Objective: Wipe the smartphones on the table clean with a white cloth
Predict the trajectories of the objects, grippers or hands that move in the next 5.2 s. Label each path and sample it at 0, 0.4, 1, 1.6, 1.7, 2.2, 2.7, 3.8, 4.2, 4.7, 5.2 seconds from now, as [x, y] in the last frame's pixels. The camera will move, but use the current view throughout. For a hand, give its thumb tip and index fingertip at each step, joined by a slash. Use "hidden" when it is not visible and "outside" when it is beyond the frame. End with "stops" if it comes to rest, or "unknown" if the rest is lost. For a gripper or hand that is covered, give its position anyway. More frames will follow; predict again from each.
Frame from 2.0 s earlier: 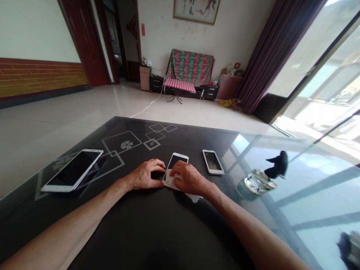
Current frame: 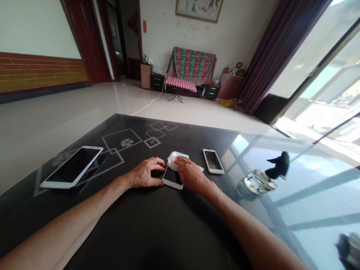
white cloth: [181, 164] [182, 159] [182, 157] [181, 156] [181, 158] [180, 160] [183, 171] [188, 175] [186, 173] [183, 178] [192, 167]
right hand: [180, 168]/[173, 166] [179, 163]/[174, 157] [177, 162]/[175, 154] [178, 162]/[174, 154] [178, 161]/[174, 157] [180, 161]/[175, 160] [183, 165]/[183, 173] [180, 169]/[178, 169] [178, 167]/[173, 167] [171, 179]/[167, 177] [183, 162]/[180, 160]

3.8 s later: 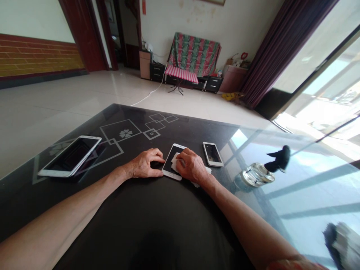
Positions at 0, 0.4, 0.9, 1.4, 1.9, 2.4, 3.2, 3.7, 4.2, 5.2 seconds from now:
white cloth: [187, 167] [186, 164] [182, 170] [192, 159] [183, 157] [179, 166] [183, 152] [182, 152] [182, 152] [189, 153]
right hand: [180, 160]/[177, 161] [178, 159]/[173, 159] [170, 170]/[167, 168] [182, 154]/[180, 152] [176, 161]/[171, 153] [175, 161]/[170, 163] [181, 152]/[175, 150] [176, 155]/[172, 149] [177, 154]/[172, 149] [184, 151]/[180, 148]

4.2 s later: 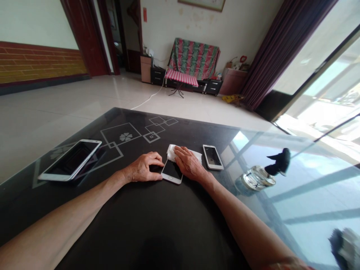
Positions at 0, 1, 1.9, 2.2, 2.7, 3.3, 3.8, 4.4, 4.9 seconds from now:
white cloth: [181, 155] [188, 156] [189, 161] [189, 161] [192, 168] [196, 170] [198, 172] stops
right hand: [176, 158]/[172, 153] [184, 154]/[179, 152] [184, 161]/[181, 155] [185, 161]/[181, 155] [185, 168]/[181, 164] [183, 164]/[179, 160] [186, 169]/[181, 168] [187, 166]/[182, 163] [187, 167]/[182, 167]

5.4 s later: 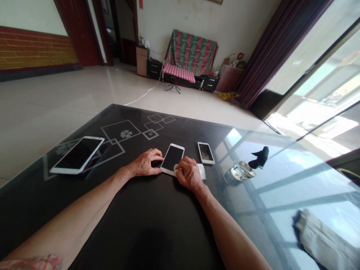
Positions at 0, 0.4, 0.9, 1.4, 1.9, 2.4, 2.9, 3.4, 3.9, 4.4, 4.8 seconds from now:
white cloth: [191, 171] [192, 168] [190, 171] [191, 165] [190, 170] [191, 167] [191, 168] [191, 168] [189, 170] [191, 163] [188, 168]
right hand: [182, 168]/[178, 170] [181, 161]/[177, 159] [180, 171]/[177, 173] [180, 160]/[176, 158] [178, 170]/[175, 172] [181, 161]/[176, 160] [180, 164]/[175, 165] [179, 169]/[174, 167] [178, 171]/[173, 169] [180, 159]/[177, 157] [177, 169]/[174, 168]

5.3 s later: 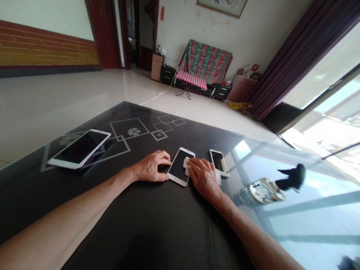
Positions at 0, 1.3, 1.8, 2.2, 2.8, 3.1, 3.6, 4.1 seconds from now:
white cloth: [201, 171] [201, 178] [187, 179] [192, 179] [187, 177] [186, 177] [194, 176] [188, 176]
left hand: [167, 177]/[174, 167] [163, 172]/[174, 167] [161, 166]/[172, 167] stops
right hand: [190, 169]/[186, 164] [191, 183]/[185, 182] [179, 184]/[169, 178] [184, 182]/[177, 179] [180, 184]/[171, 178] [180, 186]/[169, 180] [183, 178]/[177, 174] [181, 182]/[173, 177]

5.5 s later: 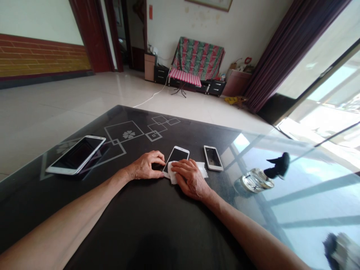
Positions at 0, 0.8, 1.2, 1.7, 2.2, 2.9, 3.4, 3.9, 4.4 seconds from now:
white cloth: [186, 171] [190, 168] [193, 167] [193, 166] [190, 167] [193, 162] [189, 172] [192, 161] [191, 164]
right hand: [177, 174]/[170, 170] [180, 168]/[175, 162] [182, 166]/[177, 160] [183, 162]/[178, 157] [180, 166]/[174, 160] [178, 155]/[176, 153] [176, 163]/[172, 163] [180, 150]/[176, 152] [178, 154]/[174, 155]

